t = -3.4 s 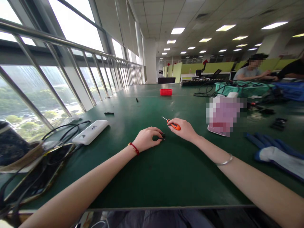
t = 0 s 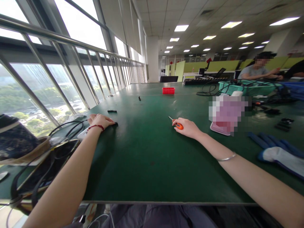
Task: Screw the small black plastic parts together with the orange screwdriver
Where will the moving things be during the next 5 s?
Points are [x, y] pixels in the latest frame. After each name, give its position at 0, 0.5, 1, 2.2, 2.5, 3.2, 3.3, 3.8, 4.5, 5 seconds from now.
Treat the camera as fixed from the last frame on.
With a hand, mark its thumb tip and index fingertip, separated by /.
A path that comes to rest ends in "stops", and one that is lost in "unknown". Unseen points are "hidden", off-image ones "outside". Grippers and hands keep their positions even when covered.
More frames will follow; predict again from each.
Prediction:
orange screwdriver: [176, 124] [176, 124] [176, 123] [183, 116] [203, 106] [186, 111] [183, 114] [182, 119] [180, 120] [171, 113]
small black plastic part: hidden [115, 124] hidden [164, 132] [164, 132] [165, 133] [166, 133] [167, 133] [167, 133] [165, 130]
right hand: [176, 129]/[173, 127] [176, 129]/[173, 127] [175, 127]/[173, 126] [182, 109]/[186, 114] [204, 101]/[205, 105] [187, 106]/[190, 109] [183, 108]/[188, 110] [180, 111]/[185, 114] [177, 114]/[180, 115] [169, 103]/[170, 108]

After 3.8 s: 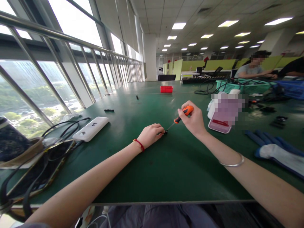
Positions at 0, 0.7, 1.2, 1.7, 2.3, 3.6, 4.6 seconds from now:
orange screwdriver: [180, 118] [179, 119] [169, 112] stops
left hand: [163, 133]/[164, 135] [164, 133]/[164, 136] [161, 130]/[162, 132] [159, 129]/[161, 130] [158, 129]/[161, 130] [159, 129]/[160, 128] [158, 129]/[160, 127]
right hand: [179, 110]/[184, 113] [176, 113]/[179, 114] [167, 102]/[168, 106] [166, 103]/[166, 101] [167, 101]/[169, 104] [164, 100]/[168, 107] [164, 101]/[168, 107]

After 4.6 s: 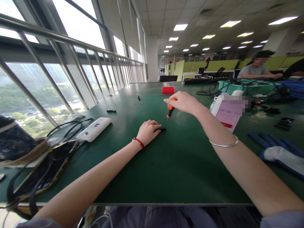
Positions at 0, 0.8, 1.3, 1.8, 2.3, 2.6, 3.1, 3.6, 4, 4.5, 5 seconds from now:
orange screwdriver: [170, 112] [170, 112] [169, 112] [170, 112] [169, 112] [170, 112] [168, 112] [168, 112] [164, 113] stops
left hand: [160, 130]/[162, 127] [159, 130]/[160, 130] [160, 130]/[158, 131] [158, 129]/[159, 131] [161, 128]/[157, 113] unknown
right hand: [166, 102]/[170, 108] [167, 104]/[170, 106] [168, 106]/[169, 105] [166, 104]/[169, 106] [167, 105]/[168, 106] [167, 105]/[168, 107] [165, 105]/[167, 106] [163, 105]/[167, 108] [161, 106]/[163, 110] [160, 106]/[161, 104] [162, 103]/[163, 105]

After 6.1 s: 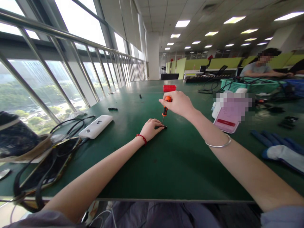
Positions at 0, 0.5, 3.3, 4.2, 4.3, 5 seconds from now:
orange screwdriver: [165, 111] [166, 111] [166, 110] [175, 113] [169, 120] [167, 122]
left hand: [164, 128]/[165, 128] [164, 128]/[165, 128] [160, 145]/[158, 144] [164, 128]/[164, 127] [165, 127]/[164, 125] [165, 123]/[165, 126]
right hand: [161, 102]/[164, 104] [162, 103]/[164, 102] [162, 105]/[164, 100] [176, 114]/[172, 114] [171, 125]/[168, 122] [167, 127]/[165, 124]

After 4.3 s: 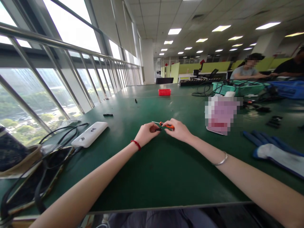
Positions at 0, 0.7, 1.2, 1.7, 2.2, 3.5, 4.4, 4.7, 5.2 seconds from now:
left hand: [160, 132]/[159, 130] [160, 128]/[160, 131] [160, 129]/[162, 133] [160, 129]/[162, 133] [160, 129]/[162, 133] [157, 126]/[158, 128] [161, 129]/[161, 128] stops
right hand: [166, 130]/[163, 127] [162, 132]/[160, 129] [163, 133]/[160, 129] [168, 133]/[165, 130] [167, 133]/[165, 130] [164, 135]/[165, 133] [163, 130]/[162, 128] [162, 133]/[161, 131] [162, 133]/[161, 131]

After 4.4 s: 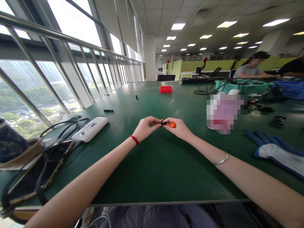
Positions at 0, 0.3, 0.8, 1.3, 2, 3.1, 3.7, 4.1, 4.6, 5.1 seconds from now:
orange screwdriver: [166, 123] [165, 126] [165, 126] [165, 125] [166, 124] [166, 124] [172, 119] [171, 121] [169, 123] [169, 123]
small black plastic part: [161, 125] [161, 127] [161, 128] [161, 127] [161, 131] [161, 131] [159, 133] [116, 122] [114, 124] [114, 123]
left hand: [161, 125]/[162, 124] [162, 129]/[161, 128] [161, 127]/[162, 127] [159, 128]/[163, 126] [158, 127]/[160, 126] [161, 128]/[161, 127] [159, 134]/[160, 134] [117, 123]/[115, 123] [114, 123]/[111, 123] [114, 123]/[111, 122]
right hand: [164, 127]/[163, 125] [163, 130]/[161, 127] [163, 129]/[162, 128] [163, 129]/[162, 127] [162, 129]/[163, 127] [165, 128]/[163, 126] [170, 120]/[168, 122] [168, 123]/[166, 124] [167, 125]/[165, 126] [167, 126]/[165, 126]

